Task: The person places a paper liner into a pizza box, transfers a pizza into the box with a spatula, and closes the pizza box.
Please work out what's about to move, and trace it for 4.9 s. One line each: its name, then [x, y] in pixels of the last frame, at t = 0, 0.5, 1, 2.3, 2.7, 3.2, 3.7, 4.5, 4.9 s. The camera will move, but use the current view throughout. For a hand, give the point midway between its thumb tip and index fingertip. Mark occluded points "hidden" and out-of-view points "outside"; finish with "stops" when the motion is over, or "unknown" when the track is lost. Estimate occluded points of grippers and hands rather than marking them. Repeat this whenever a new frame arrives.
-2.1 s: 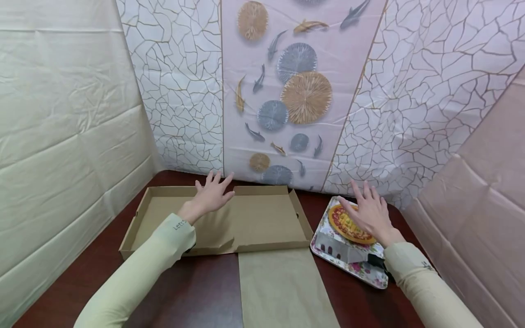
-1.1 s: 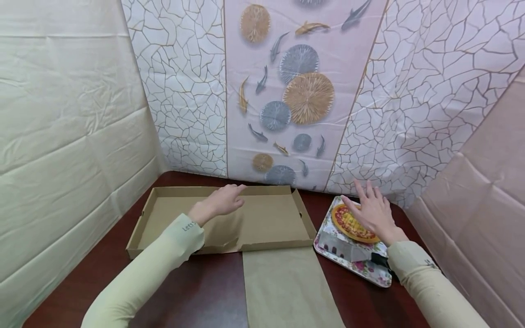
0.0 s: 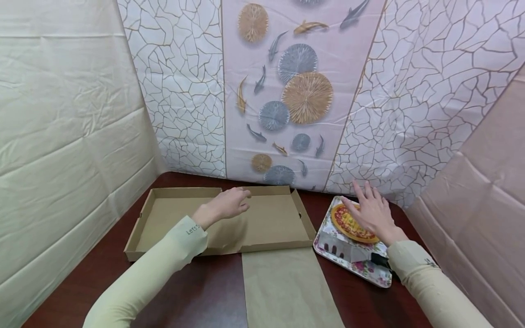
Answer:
left hand: [257, 201] [260, 208] [266, 215] [278, 250] [275, 270] [275, 274] [276, 258] [279, 256] [282, 256]

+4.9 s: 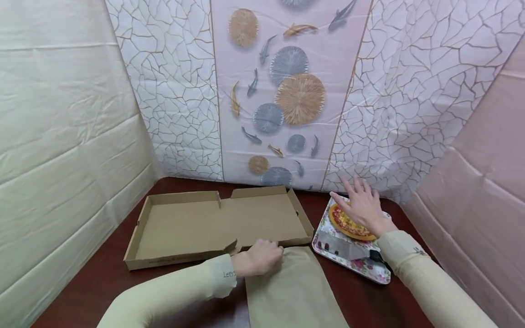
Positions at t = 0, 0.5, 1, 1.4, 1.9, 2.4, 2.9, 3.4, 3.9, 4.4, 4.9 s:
brown paper liner sheet: [291, 292] [297, 290] [291, 293] [291, 295] [290, 286] [290, 284] [281, 271] [272, 265] [263, 261] [256, 258] [251, 253]
left hand: [280, 256] [281, 254] [282, 257] [280, 255] [281, 253] [280, 247] [270, 234] [263, 227] [255, 222] [250, 220] [245, 216]

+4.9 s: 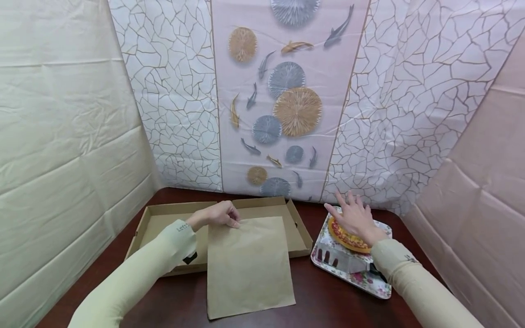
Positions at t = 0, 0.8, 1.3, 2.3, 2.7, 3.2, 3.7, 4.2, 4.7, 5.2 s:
brown paper liner sheet: [248, 263] [234, 262] [230, 260] [216, 256] [210, 253] [206, 248] [201, 243] [197, 240] [194, 237] [192, 234]
left hand: [243, 225] [231, 224] [226, 221] [217, 220] [210, 219] [206, 217] [204, 212] [197, 209] [191, 206] [189, 205]

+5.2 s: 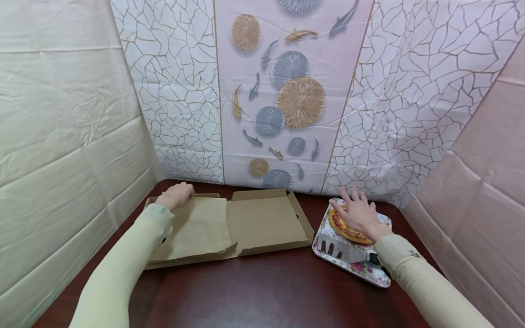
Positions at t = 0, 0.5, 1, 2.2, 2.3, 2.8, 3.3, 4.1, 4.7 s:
left hand: [192, 197] [191, 196] [190, 197] [185, 197] [185, 197] [183, 197] [185, 198] [191, 198] [211, 176]

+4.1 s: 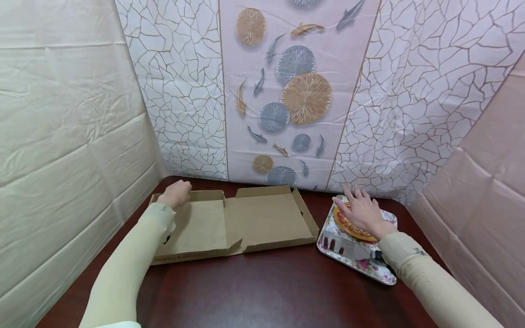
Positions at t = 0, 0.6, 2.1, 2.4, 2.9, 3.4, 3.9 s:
left hand: [195, 195] [215, 173] unknown
right hand: [343, 192] [346, 185] [356, 191] [358, 191] unknown

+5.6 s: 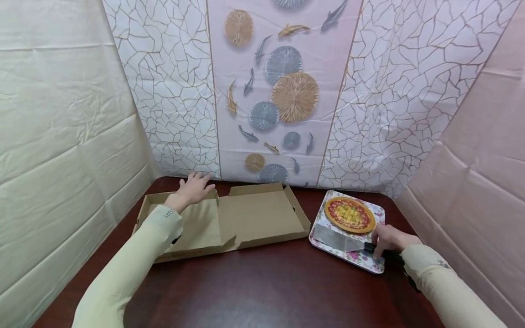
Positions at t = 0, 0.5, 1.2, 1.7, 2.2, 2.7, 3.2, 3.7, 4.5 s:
metal spatula with black handle: [354, 244] [353, 244] [354, 240] [356, 235] [356, 233] [356, 233] [356, 233] [355, 233] [363, 238]
left hand: [218, 179] [219, 180] [241, 189] [257, 194] [274, 202] [297, 222] [312, 238] [319, 245] [319, 248]
right hand: [379, 250] [379, 250] [381, 247] [382, 243] [384, 242] [384, 242] [383, 243] [383, 242] [393, 245]

